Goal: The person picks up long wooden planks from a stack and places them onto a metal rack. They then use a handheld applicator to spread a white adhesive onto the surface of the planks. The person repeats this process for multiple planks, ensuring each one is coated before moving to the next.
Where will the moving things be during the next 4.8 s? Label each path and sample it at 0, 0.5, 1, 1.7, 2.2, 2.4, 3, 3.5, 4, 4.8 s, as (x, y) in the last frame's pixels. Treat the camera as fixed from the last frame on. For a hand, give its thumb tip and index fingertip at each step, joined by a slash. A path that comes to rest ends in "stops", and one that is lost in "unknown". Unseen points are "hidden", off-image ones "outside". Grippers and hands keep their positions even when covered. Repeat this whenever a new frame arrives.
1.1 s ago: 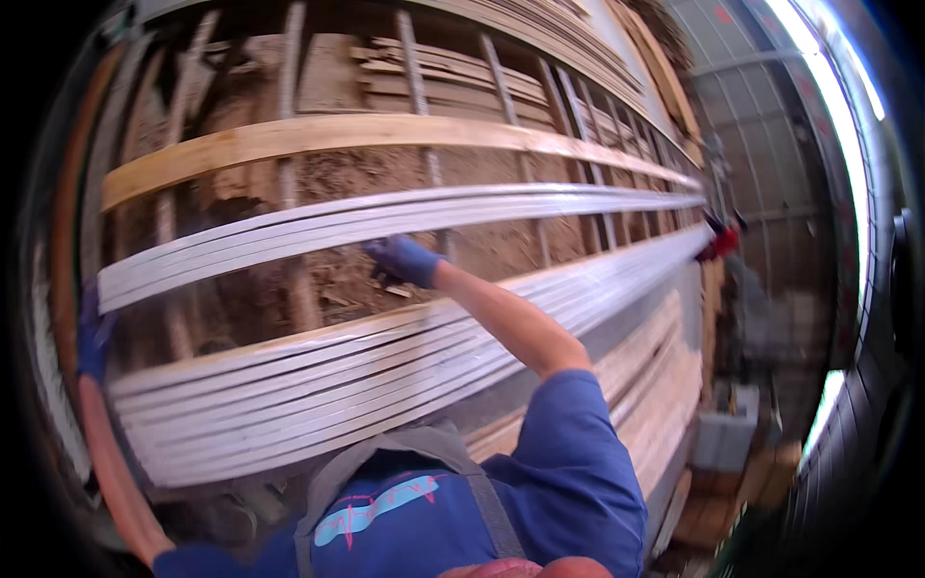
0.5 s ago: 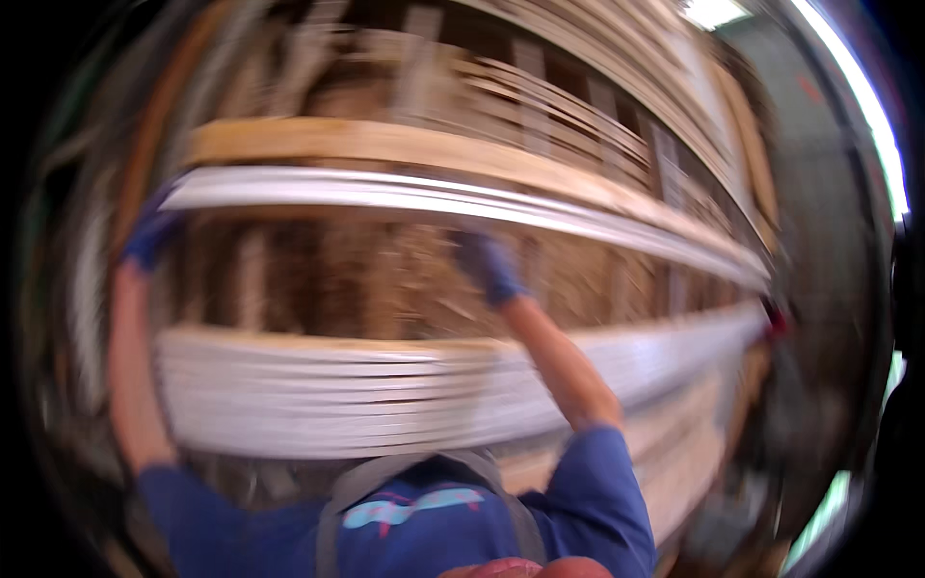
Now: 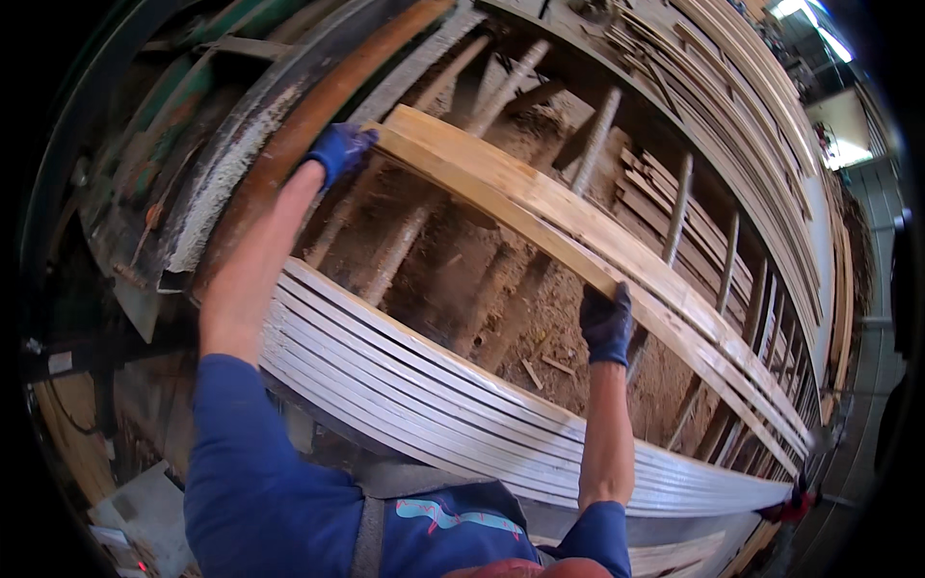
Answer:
bundle of long white-edged wooden planks: (542, 231) (564, 254) (534, 253) (608, 172) (625, 175) stops
bundle of long white-edged wooden planks: (462, 393) (462, 393) (462, 393) (462, 393) (577, 345) (623, 342) (587, 321) (542, 271) (569, 237) (558, 280)
left hand: (373, 134)/(366, 143) (356, 158)/(347, 164) (350, 184)/(336, 191) (263, 264)/(275, 252) (295, 134)/(306, 143) (341, 112)/(345, 135) (310, 120)/(320, 132) (330, 157)/(341, 149) (401, 104)/(391, 106) (339, 199)/(328, 180)
right hand: (625, 284)/(611, 279) (614, 301)/(595, 299) (602, 322)/(586, 324) (620, 212)/(595, 213) (644, 376)/(642, 355) (587, 410)/(588, 395) (571, 344)/(562, 343) (601, 340)/(589, 332) (629, 299)/(622, 290) (596, 345)/(582, 345)

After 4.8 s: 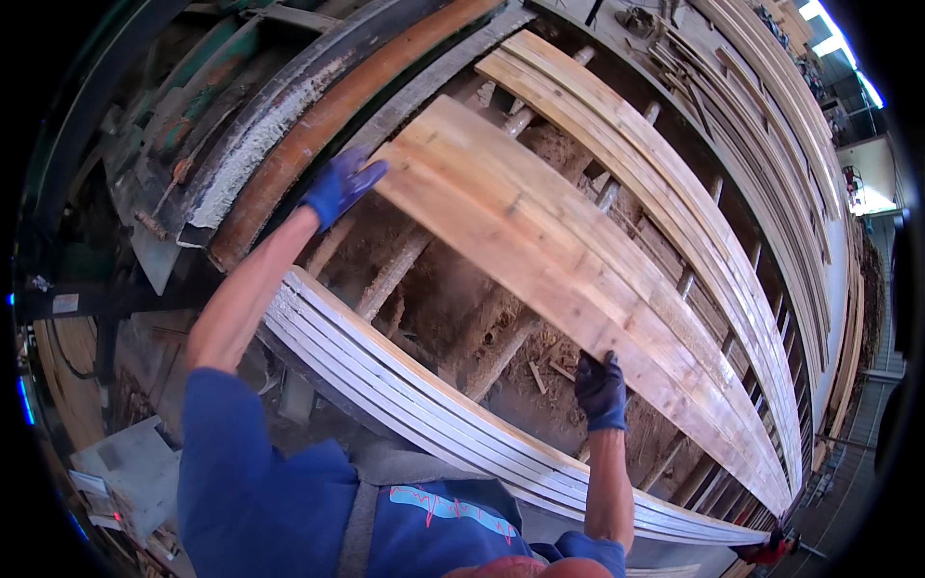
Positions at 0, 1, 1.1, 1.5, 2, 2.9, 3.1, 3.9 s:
bundle of long white-edged wooden planks: (585, 282) (636, 209) (633, 217) (643, 231) stops
bundle of long white-edged wooden planks: (470, 438) (470, 438) (470, 438) (520, 405) (528, 353) (544, 337) (538, 367) (534, 416)
left hand: (382, 169)/(372, 150) (230, 246)/(256, 246) (233, 244)/(264, 242) (263, 178)/(295, 176) (311, 175)/(325, 166) (338, 155)/(350, 149) (314, 189)/(321, 172) (500, 207)/(490, 193)
right hand: (614, 352)/(600, 350) (651, 272)/(646, 274) (656, 273)/(641, 274) (592, 459)/(575, 431) (574, 444)/(563, 429) (605, 424)/(599, 395) (576, 450)/(565, 424) (565, 457)/(555, 432)

